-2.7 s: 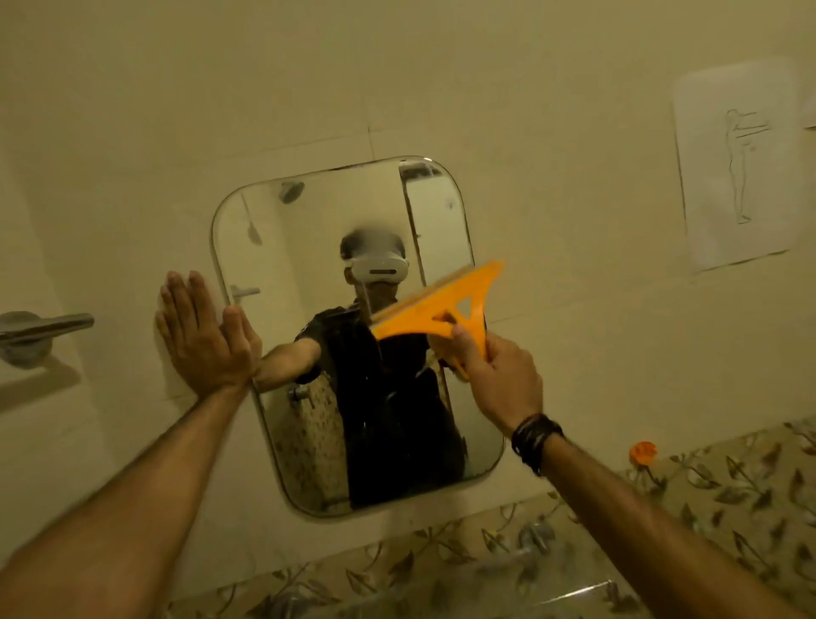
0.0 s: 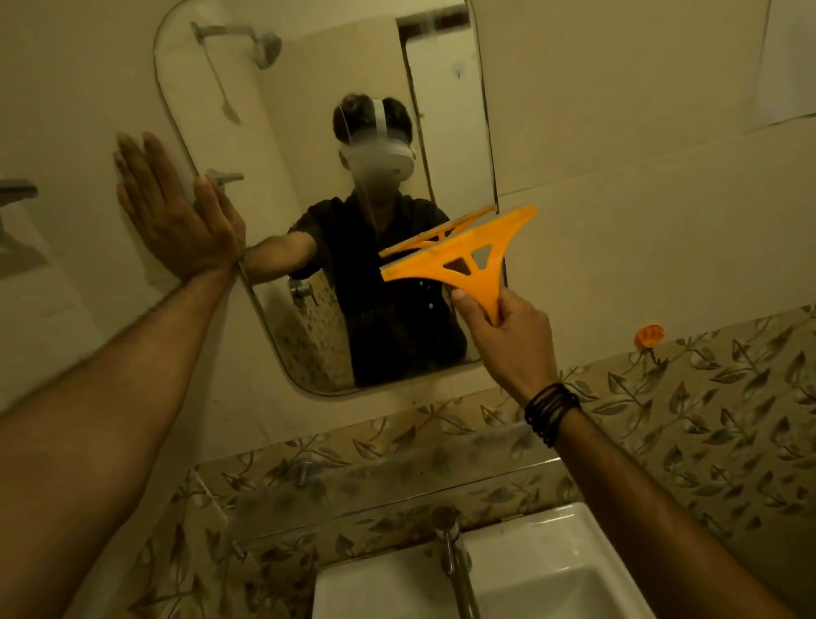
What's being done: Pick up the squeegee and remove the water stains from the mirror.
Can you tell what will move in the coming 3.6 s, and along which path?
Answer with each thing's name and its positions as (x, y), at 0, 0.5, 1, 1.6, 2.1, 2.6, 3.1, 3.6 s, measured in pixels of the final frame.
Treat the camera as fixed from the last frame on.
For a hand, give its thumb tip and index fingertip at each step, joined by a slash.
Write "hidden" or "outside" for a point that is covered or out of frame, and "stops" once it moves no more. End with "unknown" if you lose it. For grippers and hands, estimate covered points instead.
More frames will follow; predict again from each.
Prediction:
orange squeegee: (476, 273) (426, 117) (336, 18) (338, 66) (360, 183) (372, 74) (406, 280) (312, 132)
right hand: (461, 293)/(480, 327) (425, 144)/(455, 95) (348, 59)/outside (335, 129)/(332, 27) (356, 216)/(357, 149) (371, 123)/(371, 41) (412, 320)/(411, 260) (317, 171)/(302, 100)

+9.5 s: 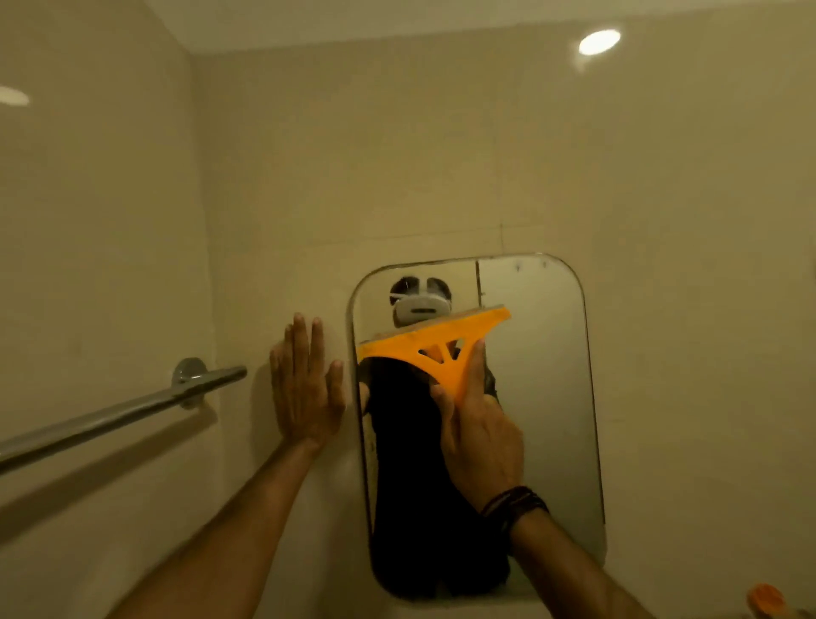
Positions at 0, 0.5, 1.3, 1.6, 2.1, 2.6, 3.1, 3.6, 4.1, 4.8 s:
orange squeegee: (446, 364) (408, 283) (403, 379) (410, 299) (410, 448) (411, 302) (415, 447) (414, 319) (412, 410) (412, 435)
left hand: (333, 362)/(312, 324) (333, 348)/(315, 311) (329, 374)/(315, 338) (325, 380)/(312, 343) (326, 380)/(313, 342) (324, 380)/(311, 343) (327, 380)/(315, 344) (326, 382)/(311, 346) (327, 380)/(312, 344) (326, 395)/(309, 358)
right hand: (437, 392)/(482, 344) (397, 293)/(419, 258) (392, 400)/(409, 359) (400, 312)/(418, 277) (402, 474)/(419, 431) (401, 319)/(417, 283) (406, 472)/(425, 426) (405, 338)/(418, 301) (404, 434)/(417, 390) (406, 458)/(411, 411)

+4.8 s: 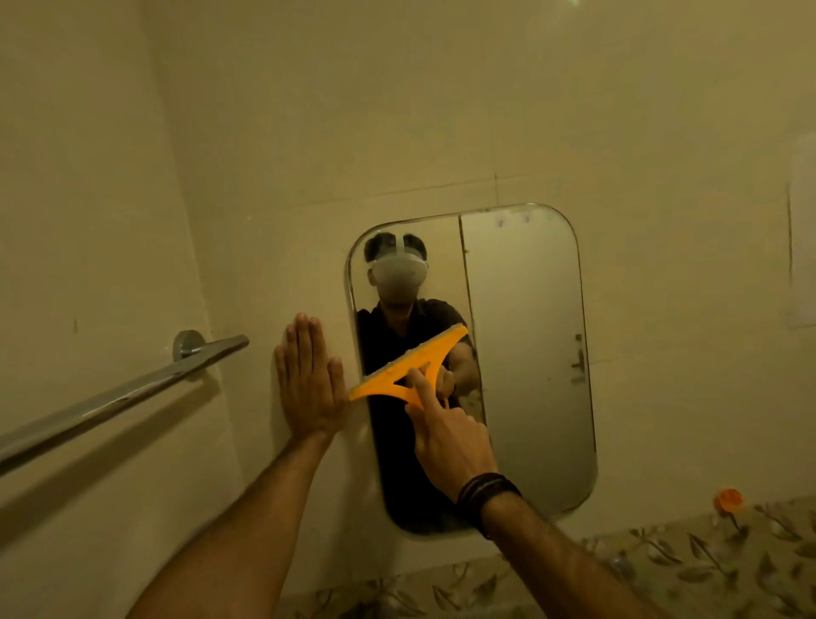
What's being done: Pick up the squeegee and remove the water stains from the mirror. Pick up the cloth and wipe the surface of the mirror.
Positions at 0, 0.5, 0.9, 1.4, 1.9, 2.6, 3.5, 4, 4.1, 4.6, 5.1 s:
orange squeegee: (420, 385) (444, 408) (430, 403) (447, 511) (468, 469) (483, 568) (526, 526) (565, 452) (580, 456) (753, 595) outside
left hand: (329, 355)/(307, 320) (331, 363)/(307, 330) (332, 364)/(307, 331) (332, 373)/(308, 341) (333, 379)/(309, 346) (334, 378)/(308, 346) (339, 382)/(311, 349) (377, 427)/(345, 400) (397, 442)/(359, 415) (582, 591)/(552, 564) outside
right hand: (415, 407)/(417, 363) (436, 427)/(447, 386) (424, 425)/(436, 381) (441, 543)/(452, 494) (462, 495)/(475, 454) (484, 599)/(490, 549) (522, 546)/(524, 502) (559, 476)/(561, 429) (574, 478)/(576, 431) (730, 606)/(745, 549) outside

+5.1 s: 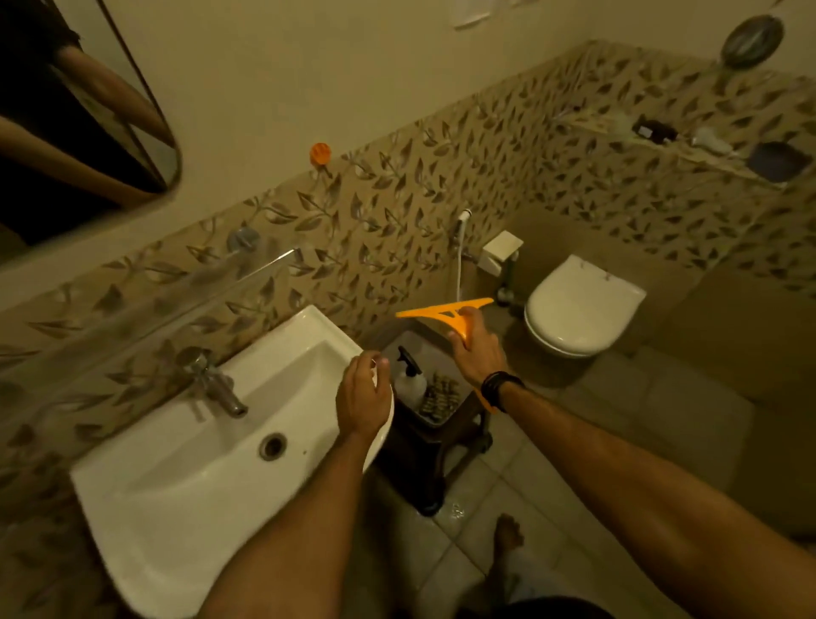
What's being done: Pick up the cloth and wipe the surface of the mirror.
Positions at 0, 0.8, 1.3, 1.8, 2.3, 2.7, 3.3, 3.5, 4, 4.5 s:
orange squeegee: (456, 322) (458, 339) (428, 342) (426, 347) (426, 347) (426, 347) hidden hidden hidden hidden
checkered cloth: (440, 397) (440, 397) (440, 397) (437, 405) (447, 331) (412, 279) (134, 239) (24, 189) outside outside
left hand: (383, 360)/(382, 360) (445, 392)/(439, 399) (438, 394)/(427, 396) (436, 405)/(429, 409) (443, 336)/(449, 349) (398, 267)/(393, 275) (95, 210)/(93, 204) outside outside unknown
right hand: (453, 333)/(465, 310) (453, 346)/(452, 340) (435, 355)/(434, 334) (445, 396)/(430, 384) (441, 310)/(442, 321) (412, 269)/(402, 270) (130, 201)/(95, 206) outside outside unknown

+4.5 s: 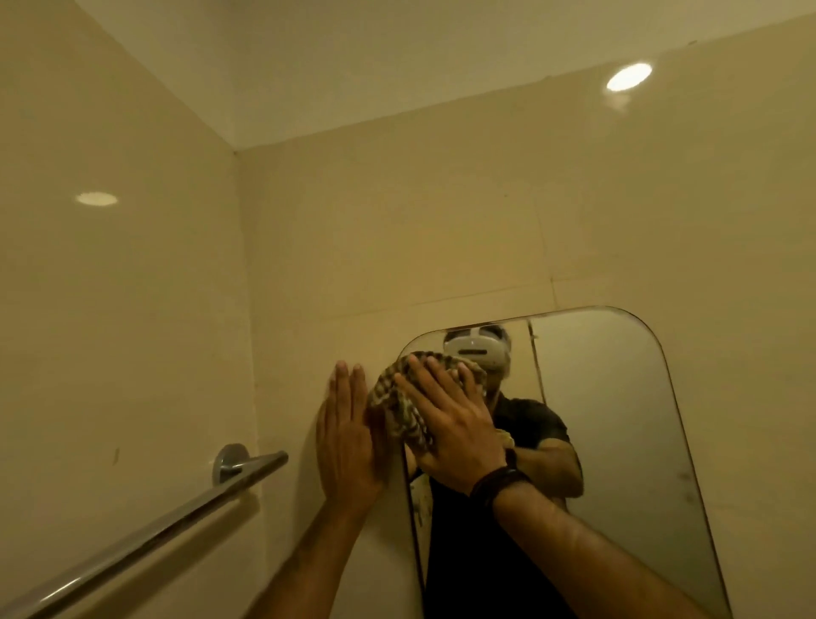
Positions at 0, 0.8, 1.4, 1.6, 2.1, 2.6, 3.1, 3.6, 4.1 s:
checkered cloth: (418, 398) (426, 436) (440, 446) (458, 364) (422, 366) (440, 497) (432, 495) (427, 487) outside
left hand: (389, 409)/(353, 366) (371, 406)/(353, 372) (370, 408)/(352, 371) (370, 408)/(353, 372) (371, 407)/(352, 373) (371, 410)/(352, 371) (372, 440)/(353, 401) (372, 472)/(353, 433) (378, 507)/(354, 465)
right hand: (404, 443)/(396, 376) (426, 454)/(407, 398) (437, 472)/(426, 413) (444, 397)/(452, 335) (421, 397)/(412, 336) (447, 511)/(417, 464) (434, 503)/(414, 454) (426, 505)/(418, 446) outside

